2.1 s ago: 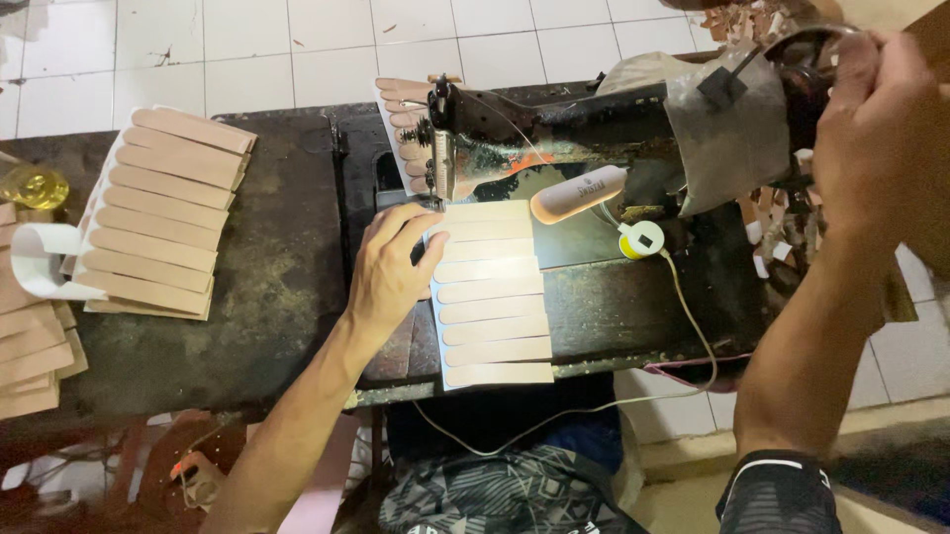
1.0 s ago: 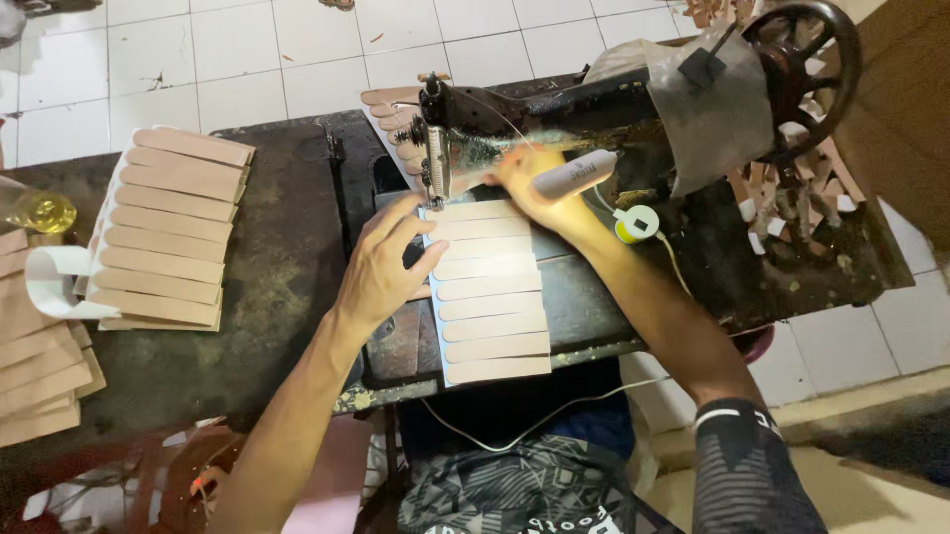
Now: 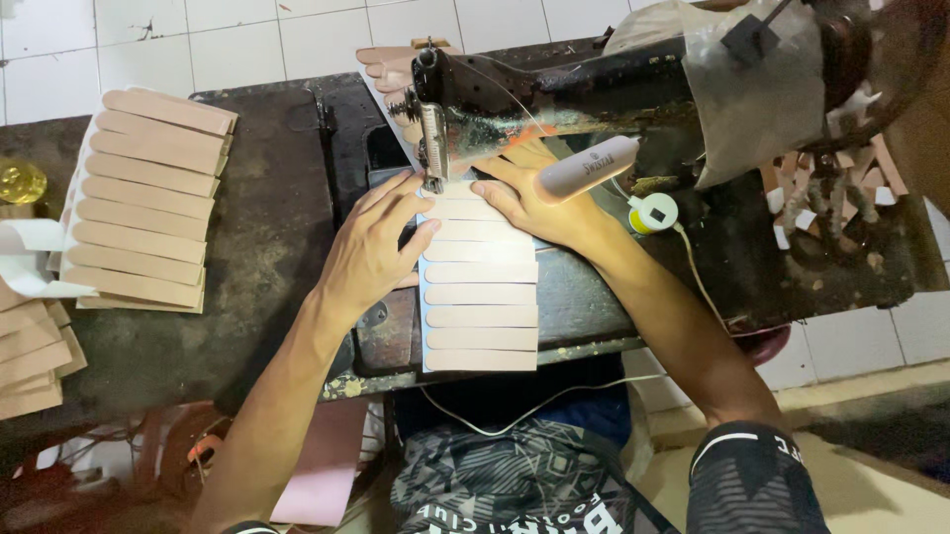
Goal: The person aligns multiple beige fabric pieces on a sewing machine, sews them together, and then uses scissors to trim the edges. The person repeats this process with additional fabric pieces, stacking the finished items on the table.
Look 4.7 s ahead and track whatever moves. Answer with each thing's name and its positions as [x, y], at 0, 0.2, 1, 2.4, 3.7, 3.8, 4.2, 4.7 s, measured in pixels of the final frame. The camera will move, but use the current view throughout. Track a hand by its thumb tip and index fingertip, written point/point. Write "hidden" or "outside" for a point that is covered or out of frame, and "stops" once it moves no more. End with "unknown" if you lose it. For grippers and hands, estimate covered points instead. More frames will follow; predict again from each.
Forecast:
beige slit fabric panel with white edge: [478, 277] [480, 278] [488, 262] [497, 250] stops
beige slit fabric panel with white edge: [398, 92] [398, 92] [398, 92] [417, 116] [437, 40] [438, 39] [345, 12] [353, 240]
scissors with wrapped handles: [831, 196] [831, 196] [831, 196] [798, 187] [541, 187] [549, 183] [565, 174] [563, 161]
left hand: [434, 228]/[425, 204] [433, 226]/[426, 204] [432, 211]/[425, 194] [420, 130]/[396, 83] [439, 60]/[403, 22] [444, 55]/[409, 17] [330, 22]/outside [331, 213]/[349, 195]
right hand: [478, 190]/[471, 161] [478, 187]/[478, 163] [479, 176]/[483, 155] [788, 193]/[808, 187] [534, 213]/[569, 187] [544, 204]/[568, 183] [550, 190]/[580, 157] [562, 187]/[587, 144]

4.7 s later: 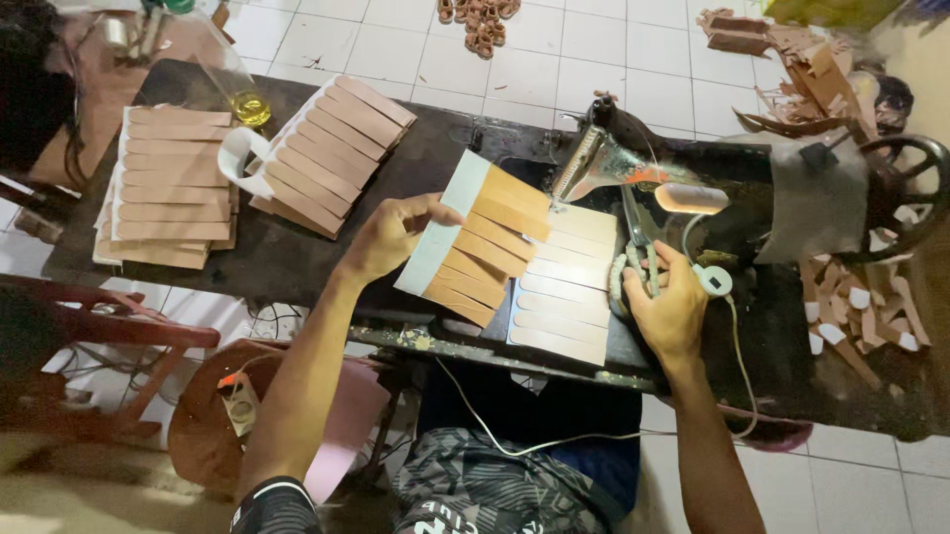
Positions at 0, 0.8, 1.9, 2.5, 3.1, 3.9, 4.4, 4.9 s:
beige slit fabric panel with white edge: [475, 240] [522, 289] [548, 286] [527, 282] [527, 282] [514, 294] [513, 283] [510, 284]
scissors with wrapped handles: [637, 249] [629, 260] [649, 276] stops
curled white strip: hidden hidden [876, 228] [558, 341] [515, 249] [412, 152] [419, 165] [419, 165]
curled white strip: [242, 159] [242, 159] [242, 159] [242, 159] [242, 159] [242, 159] [231, 135] [247, 168]
left hand: [442, 227]/[462, 218] [489, 226]/[511, 220] [515, 285]/[526, 270] [512, 329]/[517, 311] [450, 248]/[449, 248] [376, 184]/[372, 197] [241, 160]/[231, 155] [260, 167]/[256, 165]
right hand: [627, 272]/[657, 244] [625, 279]/[644, 257] [874, 243]/[886, 230] [545, 327]/[554, 306] [587, 226]/[585, 228] [553, 277]/[547, 274] [532, 297]/[529, 291] [518, 297]/[518, 274]

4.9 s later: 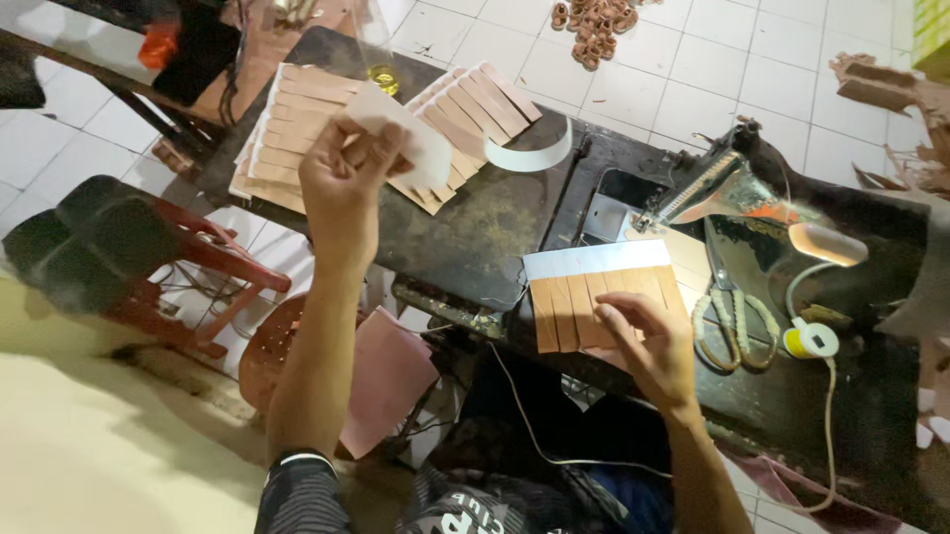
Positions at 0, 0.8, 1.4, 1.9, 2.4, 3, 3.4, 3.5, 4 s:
beige slit fabric panel with white edge: [600, 295] [609, 305] [609, 305] [609, 305] [609, 305] [609, 305] [629, 311] [633, 312] [622, 313]
curled white strip: [401, 136] [617, 334] [600, 266] [603, 270] [600, 270] [598, 271] [617, 267] [627, 265] [615, 268]
left hand: [395, 139]/[388, 136] [559, 338]/[563, 337] [533, 270]/[521, 268] [538, 278]/[523, 278] [538, 280]/[522, 280] [532, 281]/[518, 276] [570, 279]/[577, 248] [596, 289]/[600, 254] [599, 292]/[603, 266]
right hand: [595, 311]/[599, 289] [636, 335]/[630, 334] [666, 265]/[660, 267] [667, 266]/[664, 273] [666, 267]/[664, 271] [669, 266]/[665, 265] [664, 268]/[669, 259] [667, 267]/[686, 245] [589, 313]/[645, 266]

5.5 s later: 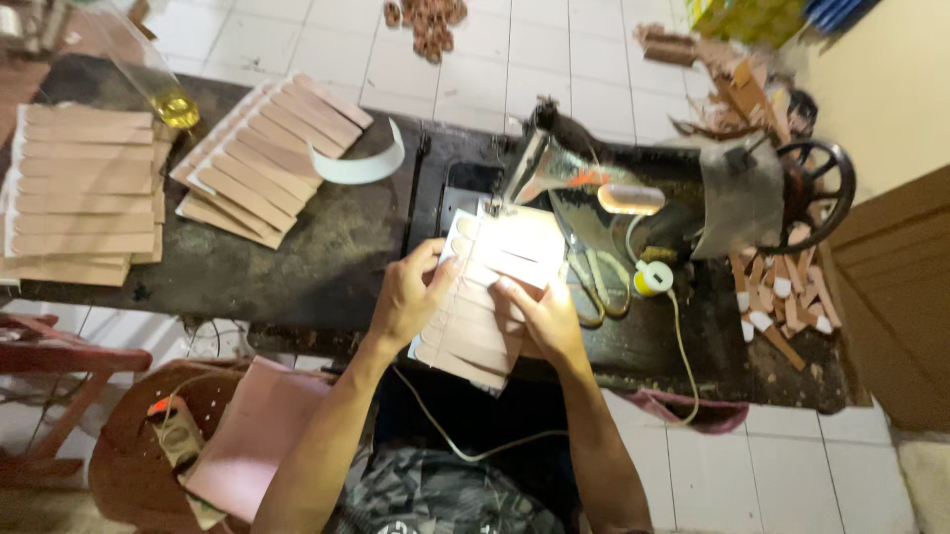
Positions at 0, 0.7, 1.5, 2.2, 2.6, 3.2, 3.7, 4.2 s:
beige slit fabric panel with white edge: [487, 297] [487, 286] [475, 311] [466, 295] [477, 274] stops
left hand: [454, 259]/[451, 250] [453, 270]/[450, 229] [454, 282]/[461, 247] [425, 257]/[440, 237] [404, 248]/[420, 222] [396, 231]/[419, 212] [394, 230]/[419, 216] [414, 247]/[420, 217]
right hand: [503, 286]/[499, 276] [516, 273]/[525, 243] [550, 265]/[543, 253] [530, 268]/[523, 258] [546, 265]/[538, 248] [554, 264]/[548, 245] stops

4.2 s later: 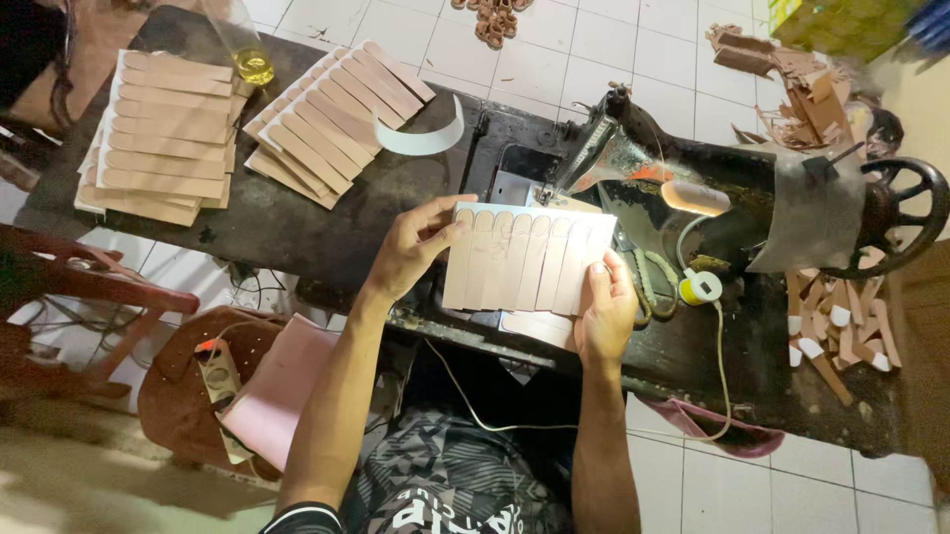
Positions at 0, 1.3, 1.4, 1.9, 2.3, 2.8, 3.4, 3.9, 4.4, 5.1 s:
beige slit fabric panel with white edge: [527, 260] [528, 253] [528, 251] [517, 248] [520, 255] [519, 252] [519, 244] [523, 244] [517, 245] [508, 260]
left hand: [463, 227]/[472, 198] [465, 215]/[472, 194] [466, 213]/[473, 193] [458, 203]/[459, 185] [465, 210]/[463, 196] [462, 207]/[459, 190] [462, 199]/[464, 190] [465, 198]/[467, 194] [459, 195]/[465, 193] [445, 210]/[450, 199]
right hand: [598, 264]/[596, 243] [597, 255]/[594, 233] [597, 252]/[596, 232] [581, 255]/[581, 233] [584, 251]/[577, 237] [583, 249]/[578, 229] [583, 243]/[580, 222] [586, 240]/[584, 217] [586, 244]/[574, 250] [576, 263]/[573, 245]

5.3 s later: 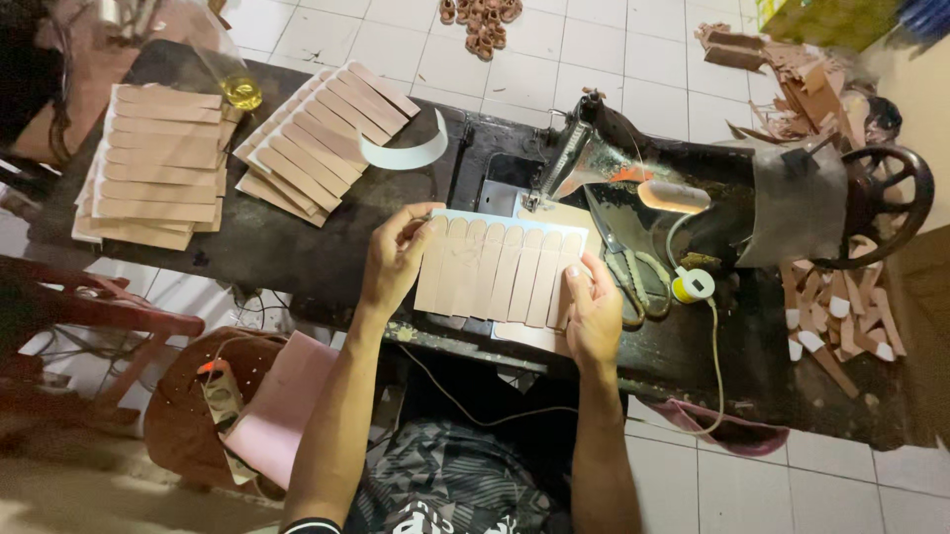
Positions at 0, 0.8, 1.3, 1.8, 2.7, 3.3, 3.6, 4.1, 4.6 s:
right hand: [573, 271]/[572, 249] [572, 271]/[574, 246] [579, 270]/[580, 244] [583, 269]/[585, 247] [586, 264]/[592, 239] [583, 269]/[591, 242] [583, 267]/[590, 240] [579, 269]/[589, 239] [565, 273]/[577, 240]

